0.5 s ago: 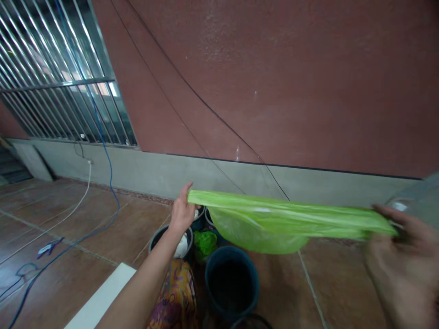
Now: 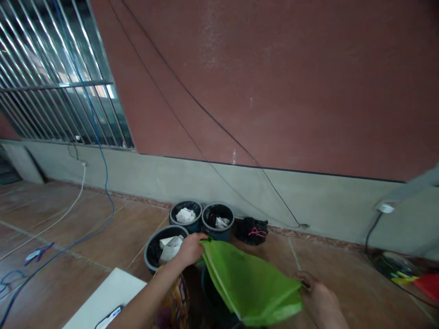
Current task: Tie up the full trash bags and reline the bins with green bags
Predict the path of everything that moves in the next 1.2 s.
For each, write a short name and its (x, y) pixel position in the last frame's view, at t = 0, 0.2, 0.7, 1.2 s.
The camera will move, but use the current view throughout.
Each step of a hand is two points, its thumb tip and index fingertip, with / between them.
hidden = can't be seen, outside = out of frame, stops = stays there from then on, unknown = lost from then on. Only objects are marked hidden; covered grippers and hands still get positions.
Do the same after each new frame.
green plastic bag: (250, 283) (248, 280) (261, 288) (244, 285)
left hand: (198, 249)/(208, 241) (194, 249)/(203, 241) (210, 248)/(217, 237) (204, 245)/(209, 242)
right hand: (300, 289)/(292, 279) (310, 300)/(301, 291) (238, 273)/(235, 252) (268, 265)/(261, 256)

